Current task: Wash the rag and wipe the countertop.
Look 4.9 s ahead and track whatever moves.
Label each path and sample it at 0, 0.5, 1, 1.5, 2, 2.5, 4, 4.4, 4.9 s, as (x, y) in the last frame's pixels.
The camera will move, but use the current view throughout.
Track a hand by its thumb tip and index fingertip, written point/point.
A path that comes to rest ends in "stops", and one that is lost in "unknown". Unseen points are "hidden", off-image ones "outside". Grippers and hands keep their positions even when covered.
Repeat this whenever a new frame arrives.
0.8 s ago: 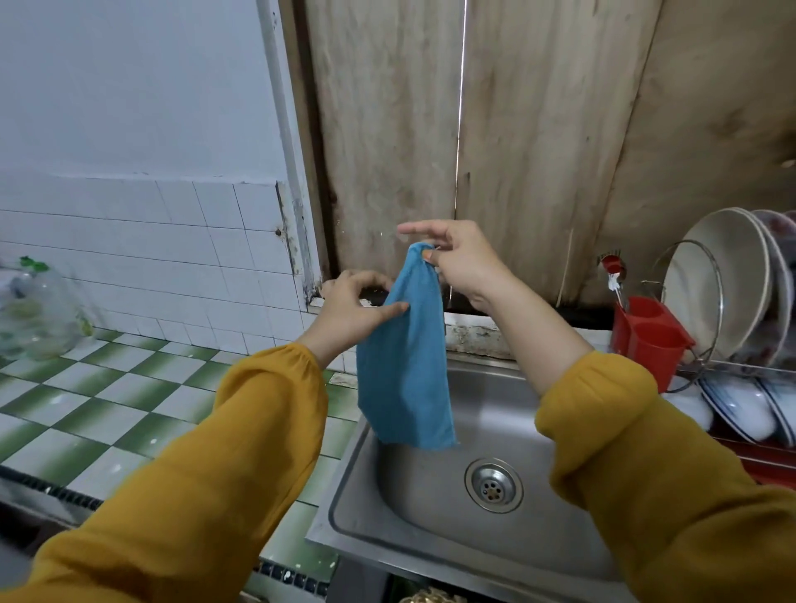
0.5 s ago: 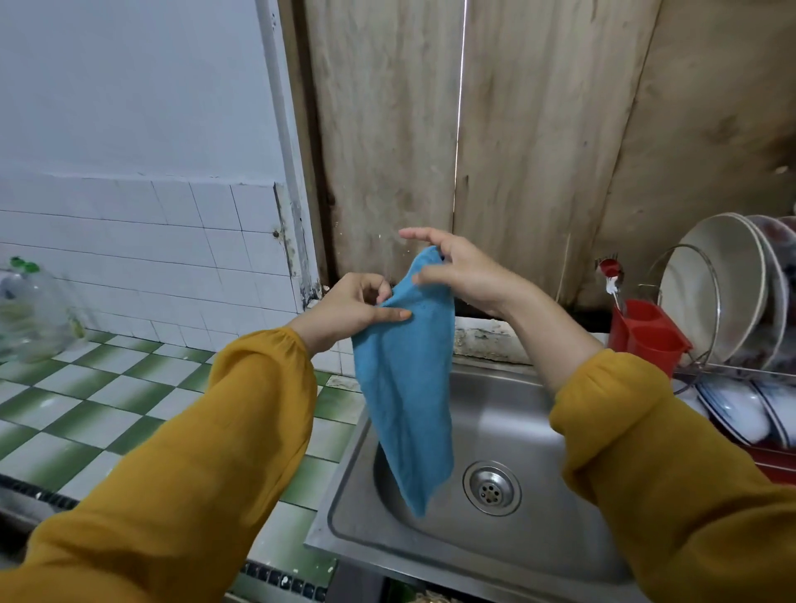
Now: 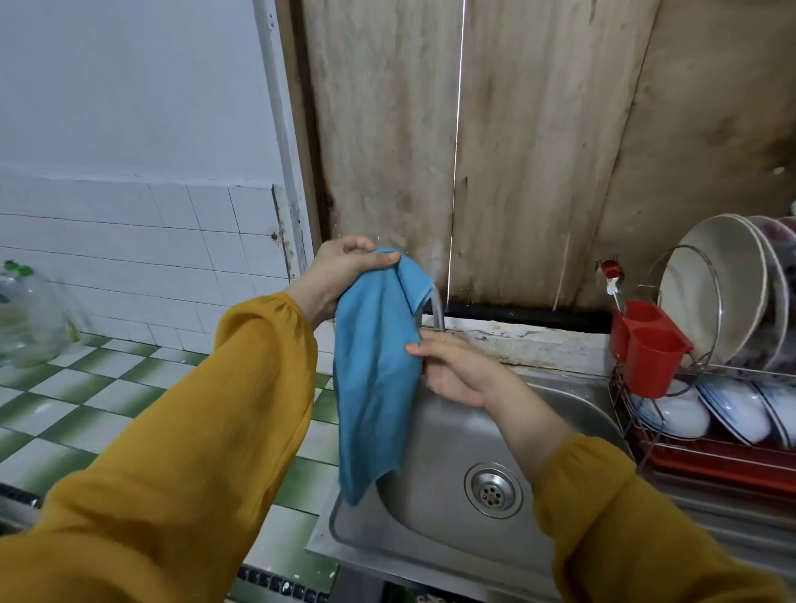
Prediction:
blue rag: (377, 367) (398, 398) (377, 390) (382, 375) (389, 378) (393, 393) (409, 363) (408, 330) (404, 336)
left hand: (398, 255)/(380, 255) (383, 357)/(377, 348) (361, 344)/(373, 300) (357, 328)/(355, 274) (359, 341)/(349, 276) (353, 354)/(356, 298) (371, 352)/(361, 330) (348, 311)/(346, 272) (354, 319)/(372, 323)
right hand: (403, 353)/(385, 341) (406, 358)/(405, 352) (409, 350)/(411, 355) (407, 341)/(394, 340) (413, 362)/(410, 335) (418, 357)/(417, 345) (446, 352)/(428, 321) (451, 317)/(444, 307) (442, 308)/(425, 289)

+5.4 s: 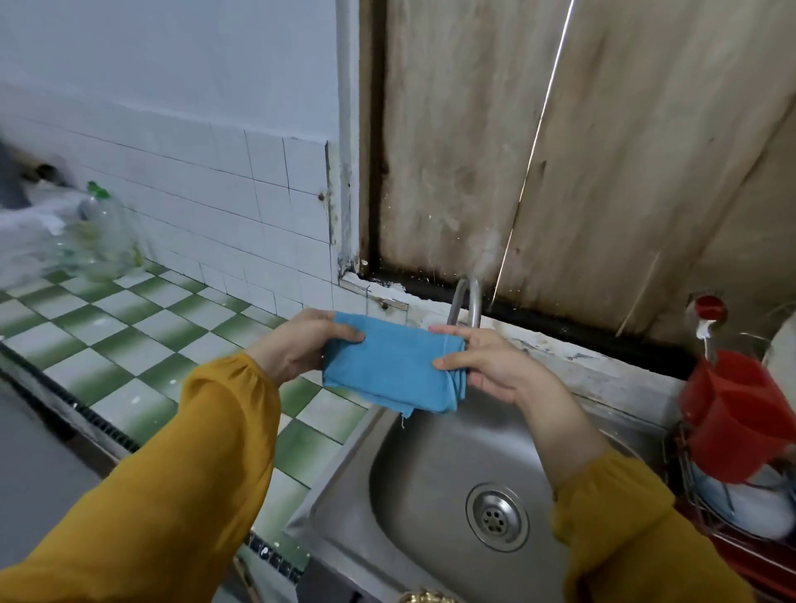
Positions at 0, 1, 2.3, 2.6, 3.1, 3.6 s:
blue rag: (394, 364) (236, 460) (221, 456) (316, 396) (301, 417) (247, 468)
left hand: (360, 339)/(363, 334) (198, 424)/(211, 401) (159, 411)/(148, 396) stops
right hand: (435, 369)/(426, 334) (249, 468)/(253, 433) (190, 465)/(197, 446) (302, 386)/(314, 374) (283, 409)/(301, 395) (217, 475)/(229, 454)

